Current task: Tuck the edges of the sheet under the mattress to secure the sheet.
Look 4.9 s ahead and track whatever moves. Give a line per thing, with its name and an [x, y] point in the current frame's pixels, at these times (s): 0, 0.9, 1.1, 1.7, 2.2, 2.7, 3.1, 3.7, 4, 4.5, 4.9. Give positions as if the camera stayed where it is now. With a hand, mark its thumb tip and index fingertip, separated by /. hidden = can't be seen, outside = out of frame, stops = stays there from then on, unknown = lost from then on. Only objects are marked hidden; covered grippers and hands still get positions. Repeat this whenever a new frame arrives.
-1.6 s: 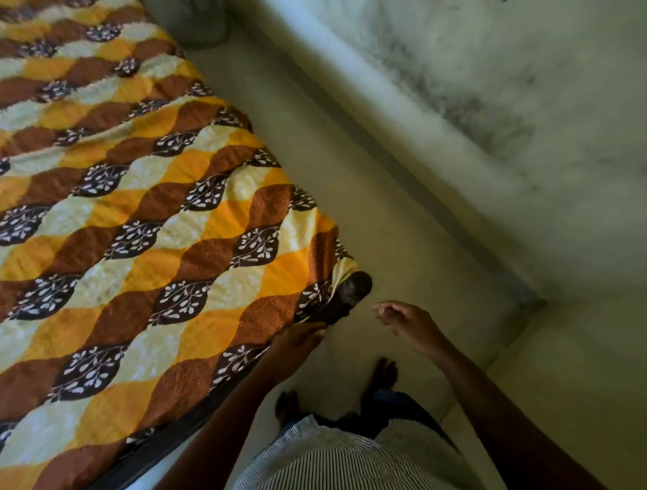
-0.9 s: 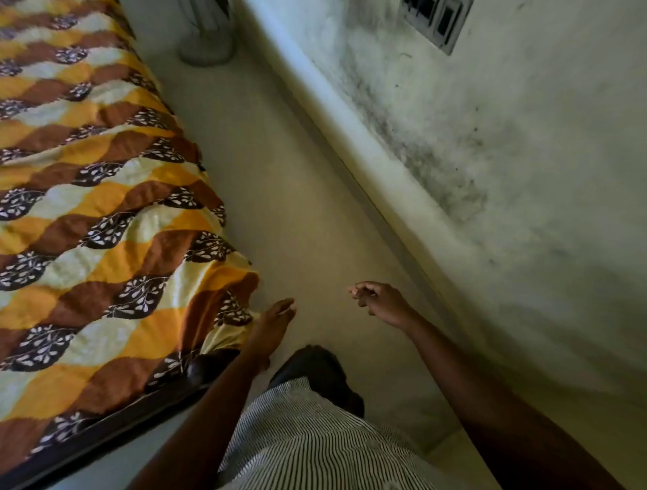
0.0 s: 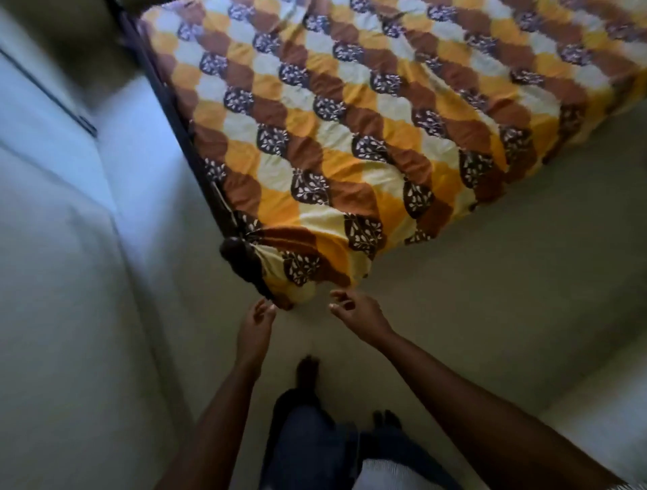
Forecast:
orange and brown patterned bed sheet: [369, 116] [356, 141] [354, 150] [363, 145] [361, 138] [358, 148] [357, 155] [358, 154] [359, 148] [357, 144] [354, 141]
left hand: [273, 306]/[265, 297] [289, 290]/[276, 275] [286, 292]/[278, 281] [272, 303]/[279, 302] [279, 292]/[276, 292] [272, 294]/[273, 286] [275, 297]/[269, 288] [279, 286]/[278, 286] [274, 289]/[272, 285] [282, 287]/[284, 289] [278, 286]/[277, 273]
right hand: [330, 305]/[331, 293] [296, 283]/[298, 277] [290, 305]/[286, 300] [279, 292]/[262, 294] [263, 285]/[254, 278] [302, 286]/[297, 285] [293, 309]/[292, 305] [297, 304]/[297, 305] [322, 283]/[319, 280] [329, 271]/[318, 268] [331, 268]/[319, 265]

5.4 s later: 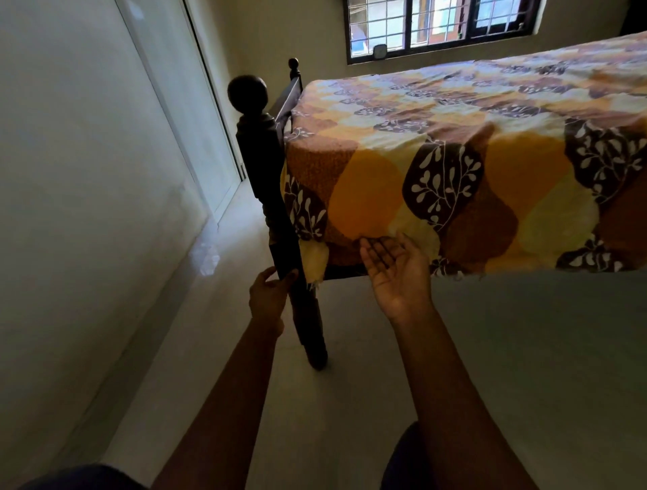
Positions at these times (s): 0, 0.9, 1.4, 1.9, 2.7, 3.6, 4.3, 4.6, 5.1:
orange and brown patterned bed sheet: [465, 157] [466, 160] [470, 154] [471, 155] [497, 151] [513, 150] [505, 156] [515, 151] [516, 149]
left hand: [294, 272]/[277, 271] [308, 269]/[310, 265] [260, 232]/[315, 220] [247, 249]/[290, 241] [363, 267]/[365, 263] [416, 268]/[411, 274] [387, 242]/[426, 240] stops
right hand: [394, 230]/[375, 229] [400, 227]/[374, 229] [406, 222]/[377, 225] [409, 225]/[377, 228] [439, 256]/[428, 260] [494, 269]/[488, 267] [494, 258]/[491, 252] [495, 249]/[485, 240] [476, 264]/[481, 272]

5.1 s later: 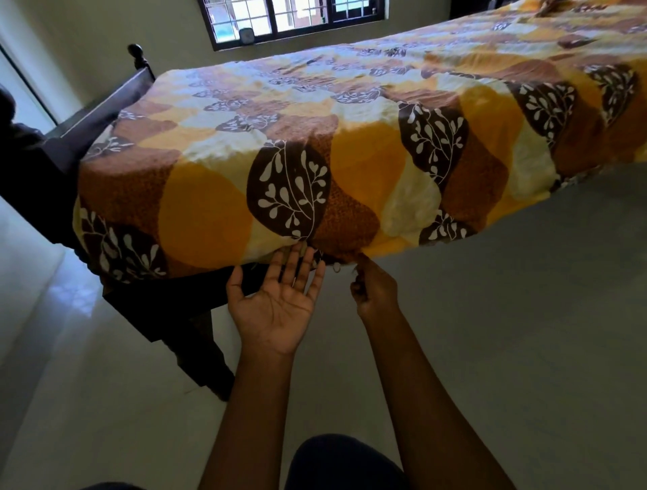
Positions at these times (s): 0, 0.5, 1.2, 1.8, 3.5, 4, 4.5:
orange and brown patterned bed sheet: [359, 136] [359, 132] [357, 129] [345, 137] hidden [550, 6] [571, 4]
left hand: [247, 259]/[294, 242] [245, 258]/[292, 237] [158, 286]/[226, 262] [286, 283]/[296, 270] unknown
right hand: [353, 257]/[357, 265] [374, 207]/[348, 194] [312, 246]/[285, 241] [353, 260]/[340, 254] unknown

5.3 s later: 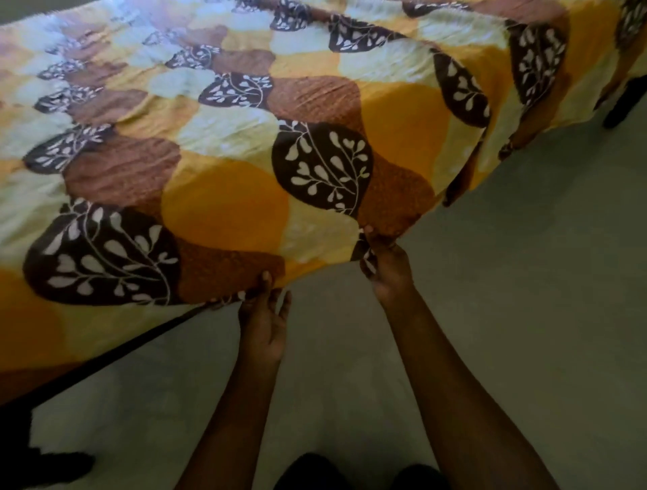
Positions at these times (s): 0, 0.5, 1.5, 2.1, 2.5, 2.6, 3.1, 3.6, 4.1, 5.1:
orange and brown patterned bed sheet: [273, 131] [232, 155] [234, 147] [196, 162] [214, 144] [227, 142] [280, 121] [301, 115] [381, 22] hidden
left hand: [270, 279]/[271, 270] [253, 311]/[265, 311] [204, 293]/[244, 264] [67, 376]/[148, 320] [151, 360]/[174, 322] [207, 348]/[226, 315] [300, 238]/[325, 219] [311, 248]/[324, 223] [429, 201]/[442, 197] unknown
right hand: [366, 231]/[362, 237] [314, 258]/[310, 251] [314, 220]/[296, 206] [268, 282]/[246, 266] [268, 260]/[253, 252] [302, 275]/[292, 264] [417, 208]/[392, 192] [410, 172]/[388, 171] [537, 212]/[519, 202] unknown

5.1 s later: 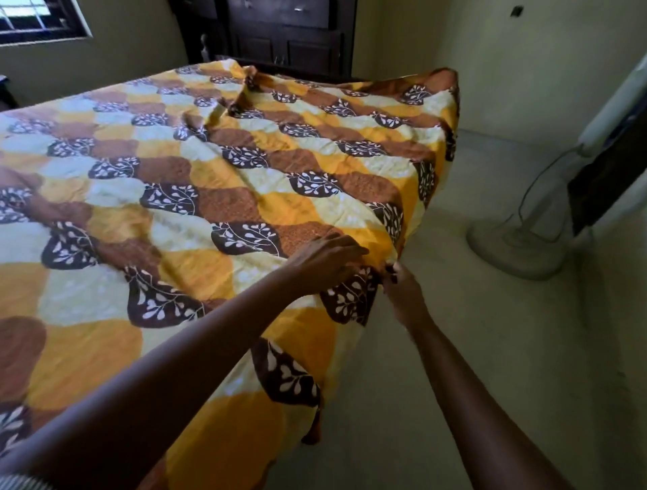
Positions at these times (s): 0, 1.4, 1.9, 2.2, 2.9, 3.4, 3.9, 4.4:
orange and brown patterned bed sheet: hidden [292, 187] [283, 244] [275, 267] [283, 281] [288, 278] [276, 279] [272, 301]

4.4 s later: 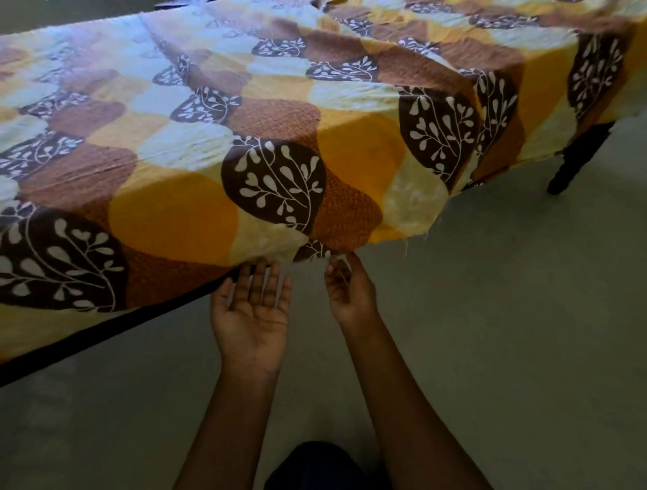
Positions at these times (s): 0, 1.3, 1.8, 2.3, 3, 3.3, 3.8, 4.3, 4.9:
orange and brown patterned bed sheet: [283, 131] [306, 118] outside [404, 4] outside outside [339, 141] [339, 141] outside
left hand: [238, 275]/[258, 260] [364, 238]/[385, 225] [487, 101]/[491, 91] [450, 103]/[446, 80] [433, 142]/[437, 110] [473, 43]/[449, 80] outside outside outside
right hand: [343, 250]/[340, 248] [423, 238]/[414, 227] [541, 124]/[531, 117] [457, 63]/[443, 64] [465, 80]/[447, 71] [496, 35]/[475, 41] outside outside outside

